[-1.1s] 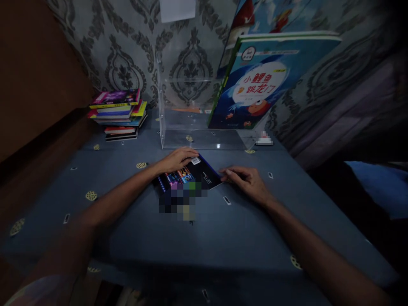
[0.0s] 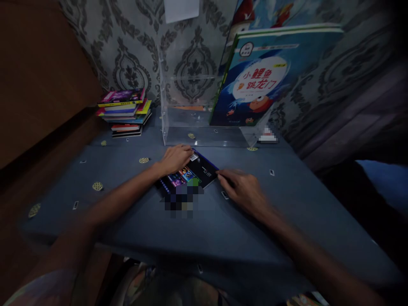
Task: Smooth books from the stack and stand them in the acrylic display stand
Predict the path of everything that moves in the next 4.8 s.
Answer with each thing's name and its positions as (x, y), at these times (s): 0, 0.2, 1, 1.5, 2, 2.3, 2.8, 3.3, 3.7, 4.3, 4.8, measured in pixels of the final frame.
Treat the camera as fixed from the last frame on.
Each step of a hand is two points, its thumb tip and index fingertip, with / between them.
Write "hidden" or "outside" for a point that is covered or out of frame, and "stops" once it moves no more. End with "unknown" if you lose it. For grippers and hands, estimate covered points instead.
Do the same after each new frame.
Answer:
dark blue military sports book: (187, 178) (188, 179) (191, 177) (192, 178) (191, 177) (193, 177) (188, 220) (212, 177) (201, 175) (197, 179) (197, 179)
left hand: (190, 157)/(192, 157) (185, 157)/(182, 159) (183, 156)/(179, 158) (188, 159)/(189, 156) (190, 159)/(192, 155) (187, 160)/(191, 153) (186, 194)/(197, 185) (173, 150)/(185, 173) (186, 162)/(180, 164) (178, 158)/(187, 153) (177, 160)/(186, 155)
right hand: (220, 175)/(213, 174) (214, 170)/(207, 164) (214, 210)/(202, 206) (216, 195)/(208, 197) (219, 158)/(211, 148) (211, 173)/(205, 162) (201, 263)/(188, 241) (234, 177)/(227, 186) (213, 152)/(212, 154) (183, 172)/(175, 164) (217, 160)/(209, 154)

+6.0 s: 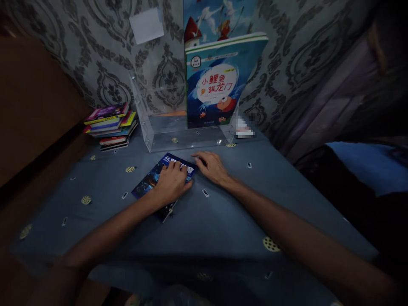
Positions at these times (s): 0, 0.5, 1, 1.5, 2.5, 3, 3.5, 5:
dark blue military sports book: (164, 183) (165, 182) (164, 182) (167, 182) (161, 174) stops
left hand: (191, 181)/(186, 173) (189, 175)/(184, 175) (191, 177)/(185, 173) (186, 177)/(185, 167) (172, 169)/(174, 160) (170, 201)/(175, 186) (168, 197)/(175, 189) (147, 159)/(146, 157)
right hand: (195, 158)/(189, 156) (198, 155)/(192, 152) (194, 160)/(186, 158) (193, 158)/(189, 162) (180, 157)/(174, 157) (179, 161)/(173, 158) (178, 180)/(169, 178) (162, 170)/(167, 157)

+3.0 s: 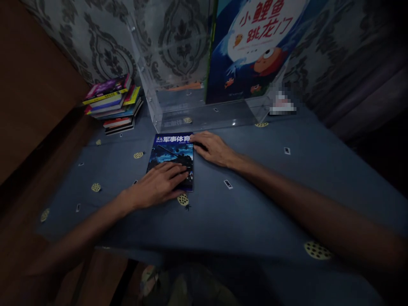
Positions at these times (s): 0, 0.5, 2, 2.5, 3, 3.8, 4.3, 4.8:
dark blue military sports book: (171, 160) (170, 161) (172, 163) (179, 163) (185, 154) (194, 156) stops
left hand: (185, 193)/(190, 176) (183, 189)/(190, 180) (156, 144)/(154, 142) (160, 136)/(162, 139) (165, 121)/(168, 125) (172, 123)/(176, 128) (176, 130)/(181, 131) (174, 122)/(172, 127)
right hand: (194, 146)/(186, 143) (194, 170)/(183, 168) (174, 157)/(179, 142) (181, 144)/(188, 131) (201, 134)/(189, 139) (213, 141)/(206, 147) (211, 147)/(208, 151) (212, 147)/(209, 152)

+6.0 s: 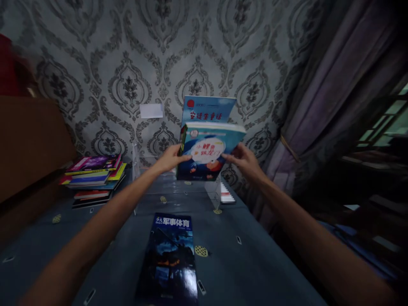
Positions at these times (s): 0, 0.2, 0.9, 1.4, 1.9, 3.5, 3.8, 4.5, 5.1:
dark blue military sports book: (171, 255) (171, 255) (171, 255) (171, 255) (171, 255) (171, 255) (171, 255) (171, 255) (175, 263)
teal carp picture books: (207, 152) (211, 121) (207, 136) (201, 147) (201, 146) (201, 145) (201, 146) (204, 144) (204, 144)
left hand: (194, 159)/(191, 154) (195, 133)/(193, 124) (193, 143)/(192, 135) (188, 148)/(182, 145) (186, 148)/(177, 137) (188, 145)/(182, 141) (186, 145)/(180, 141) (157, 209)/(159, 205) (161, 232)/(160, 227)
right hand: (221, 155)/(223, 146) (226, 130)/(230, 117) (221, 140)/(225, 130) (217, 147)/(217, 140) (214, 149)/(212, 144) (227, 120)/(221, 118) unknown

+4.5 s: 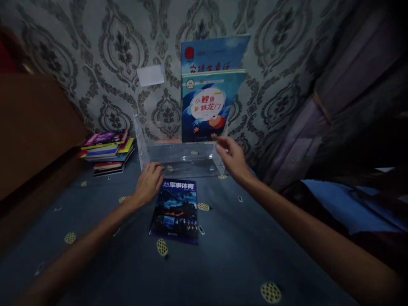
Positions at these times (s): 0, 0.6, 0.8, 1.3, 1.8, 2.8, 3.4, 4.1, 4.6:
dark blue military sports book: (177, 208) (181, 214) (183, 206) (197, 181) (213, 124) (209, 135) stops
left hand: (163, 175)/(165, 171) (168, 192)/(168, 189) (169, 187)/(171, 183) (173, 175)/(180, 169) (184, 131)/(183, 129) (192, 131)/(193, 129) (190, 130)/(188, 140) stops
right hand: (214, 146)/(212, 141) (189, 206)/(187, 190) (193, 195)/(191, 185) (207, 179)/(201, 176) (224, 131)/(220, 126) (225, 131)/(223, 128) (226, 127)/(226, 129) (227, 129)/(226, 128) (227, 128)/(228, 131)

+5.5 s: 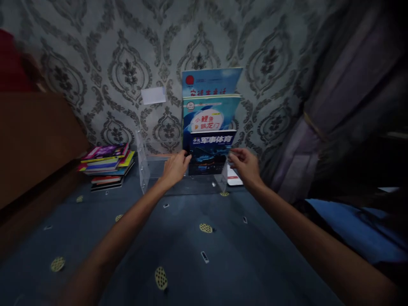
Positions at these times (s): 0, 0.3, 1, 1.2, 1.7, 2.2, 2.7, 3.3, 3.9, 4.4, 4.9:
purple and pink book: (105, 152) (105, 152) (107, 152) (107, 153) (102, 177) (109, 211) (111, 230) (174, 233) (177, 230) (165, 239) (157, 241)
left hand: (190, 156)/(188, 155) (154, 173)/(156, 169) (124, 160)/(121, 153) (117, 162)/(118, 158) (92, 204)/(105, 190) (91, 212)/(98, 199) (113, 220)/(110, 205) (172, 224)/(165, 205) (158, 212)/(165, 200) (155, 212)/(167, 203) (185, 244)/(178, 225)
right hand: (229, 154)/(231, 152) (210, 188)/(209, 185) (183, 213)/(182, 215) (183, 214)/(181, 216) (182, 216)/(181, 215) (182, 216)/(182, 215) (183, 217)/(181, 217) (190, 215)/(184, 213) (177, 215)/(175, 204) (188, 208)/(185, 206) (194, 213)/(189, 215)

